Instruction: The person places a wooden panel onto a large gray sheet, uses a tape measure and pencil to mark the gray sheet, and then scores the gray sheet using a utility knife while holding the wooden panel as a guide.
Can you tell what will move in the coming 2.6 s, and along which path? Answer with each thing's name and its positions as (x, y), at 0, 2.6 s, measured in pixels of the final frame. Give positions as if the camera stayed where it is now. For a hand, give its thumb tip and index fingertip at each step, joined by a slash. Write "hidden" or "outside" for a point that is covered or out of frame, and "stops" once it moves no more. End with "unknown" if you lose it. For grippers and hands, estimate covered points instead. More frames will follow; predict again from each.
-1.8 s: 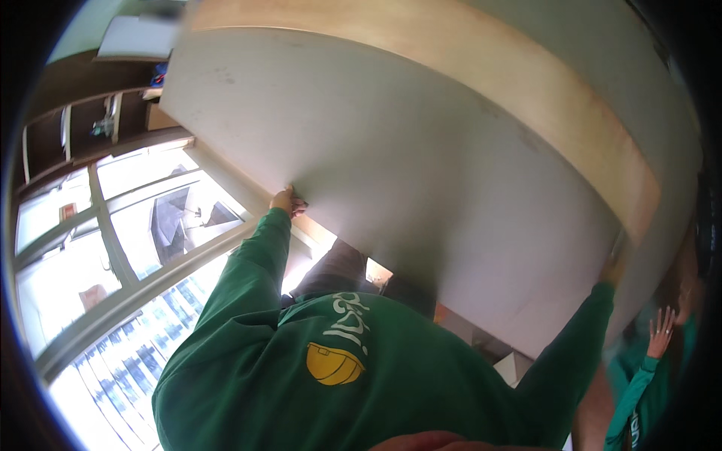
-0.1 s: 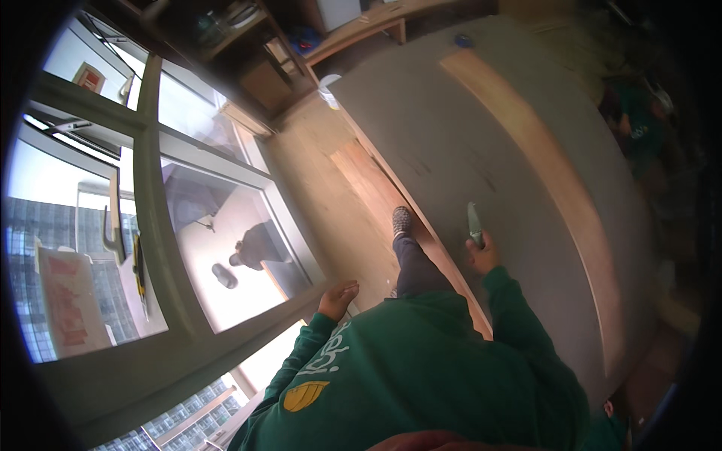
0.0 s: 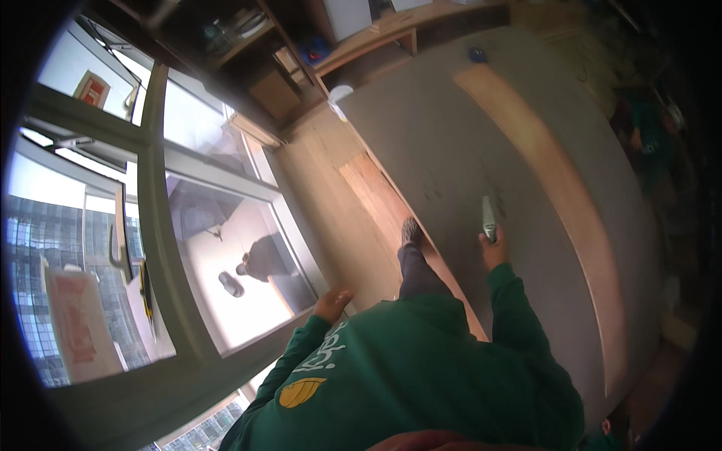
pale green utility knife: (489, 219) (505, 157)
left hand: (348, 297)/(347, 293) (408, 66)/(406, 70)
right hand: (482, 235)/(493, 226) outside

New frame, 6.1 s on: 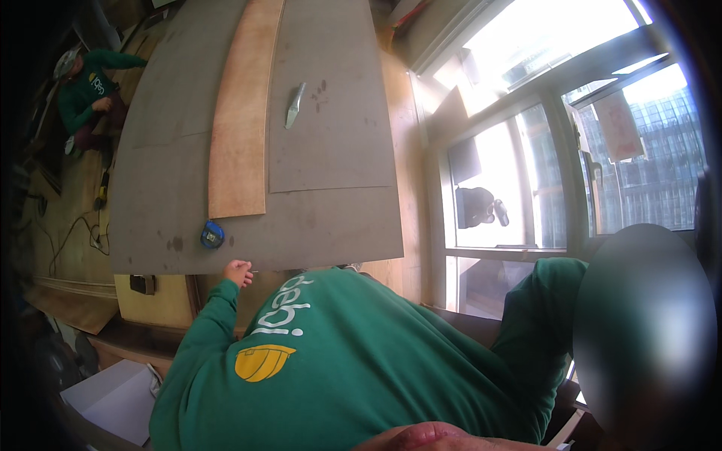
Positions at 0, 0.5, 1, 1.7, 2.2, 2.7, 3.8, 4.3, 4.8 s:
blue tape measure: (212, 235) (212, 235) (212, 235) (224, 230) (351, 226) (327, 191) (328, 185) (312, 186) (292, 179)
yellow pencil: hidden hidden (518, 171) (395, 245) (372, 216) (437, 183) (400, 177) stops

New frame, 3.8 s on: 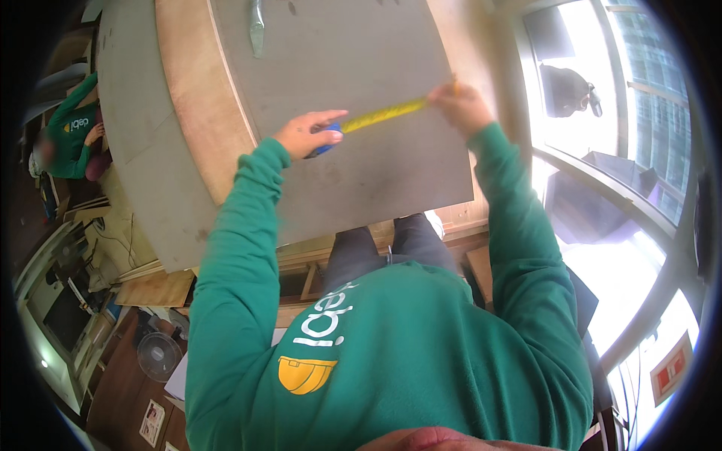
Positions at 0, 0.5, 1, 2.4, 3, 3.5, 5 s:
blue tape measure: (326, 138) (317, 126) (286, 128) (301, 117) (299, 116) (291, 126) (299, 123)
yellow pencil: (455, 87) (459, 68) (460, 68) (464, 73) (459, 78) (456, 77) (364, 83)
left hand: (337, 137)/(343, 114) (322, 120)/(321, 113) (297, 116)/(294, 123) (309, 110)/(288, 114) (305, 110)/(289, 118) (298, 121)/(287, 127) (301, 122)/(293, 123)
right hand: (431, 98)/(435, 99) (443, 75)/(451, 78) (442, 73)/(451, 77) (450, 73)/(452, 78) (449, 80)/(450, 83) (442, 80)/(447, 84) (345, 93)/(349, 91)

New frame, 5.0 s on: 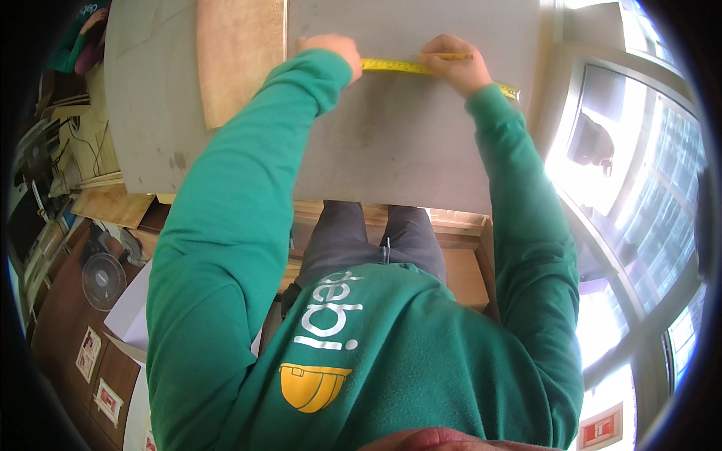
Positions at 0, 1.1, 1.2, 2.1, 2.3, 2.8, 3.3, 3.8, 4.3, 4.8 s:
blue tape measure: (351, 64) (349, 63) (350, 63) (351, 63) (352, 63) (355, 109) (338, 147) (330, 162) (306, 251) (198, 354)
yellow pencil: (450, 56) (446, 53) (447, 52) (445, 53) (445, 53) (478, 71) (450, 70) (468, 82) (422, 117) (348, 181)
left hand: (354, 64)/(340, 62) (346, 63)/(340, 64) (352, 64)/(340, 61) (353, 63)/(338, 60) (353, 63)/(338, 60) (355, 112)/(341, 110) (346, 150)/(334, 149) (343, 162)/(331, 161) (342, 214)/(334, 197) (314, 203)/(271, 137)
right hand: (425, 57)/(427, 55) (422, 56)/(423, 57) (422, 56)/(423, 56) (421, 55)/(421, 55) (422, 56)/(421, 56) (444, 64)/(446, 63) (423, 65)/(425, 65) (453, 76)/(457, 79) (432, 208)/(430, 206) (332, 197)/(333, 170)

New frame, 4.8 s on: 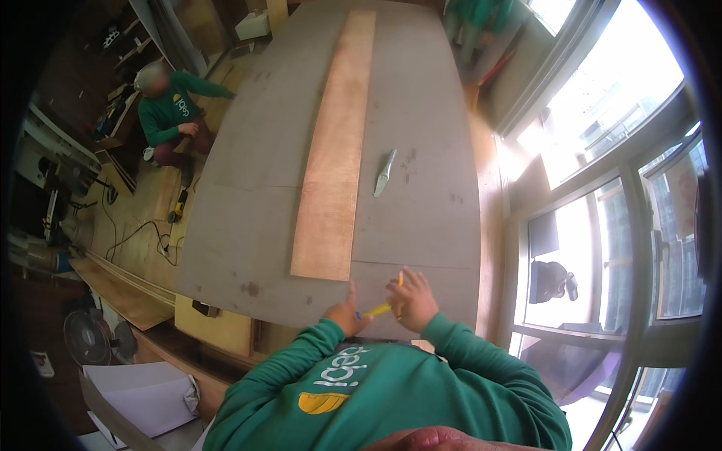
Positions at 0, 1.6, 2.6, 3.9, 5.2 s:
blue tape measure: (357, 317) (327, 311) (256, 262) (255, 270) (255, 270)
yellow pencil: (399, 292) (401, 283) hidden (506, 306) (451, 327)
left hand: (368, 321)/(347, 282) (342, 311)/(333, 271) (264, 257)/(249, 252) (440, 378)/(435, 358) (338, 370)/(343, 377)
right hand: (391, 301)/(393, 287) (378, 282)/(381, 288) (452, 372)/(452, 376) (499, 309)/(498, 305) (439, 329)/(442, 331)

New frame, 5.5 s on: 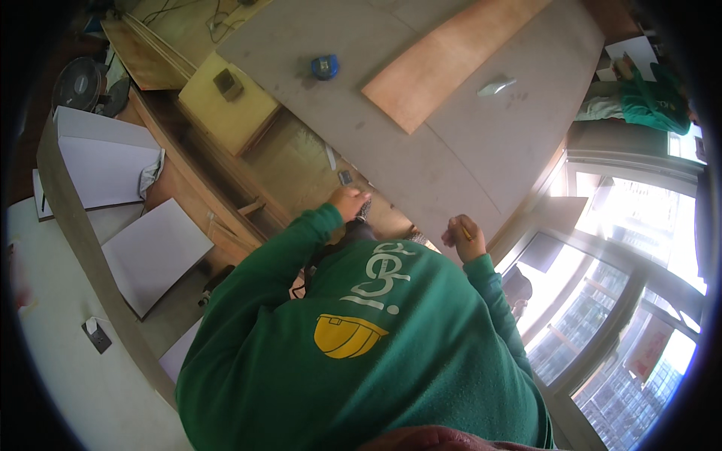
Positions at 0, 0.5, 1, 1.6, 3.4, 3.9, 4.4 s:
yellow pencil: (465, 231) (438, 190) (370, 155) (444, 216) hidden hidden hidden
left hand: (370, 194)/(358, 208) (423, 204)/(417, 210) (359, 172)/(361, 173) (434, 207)/(434, 198) (387, 263)/(376, 261) (399, 280)/(389, 281) (467, 240)/(453, 247)
right hand: (451, 222)/(450, 224) (436, 200)/(441, 172) (441, 252)/(444, 256) (453, 231)/(452, 225) unknown

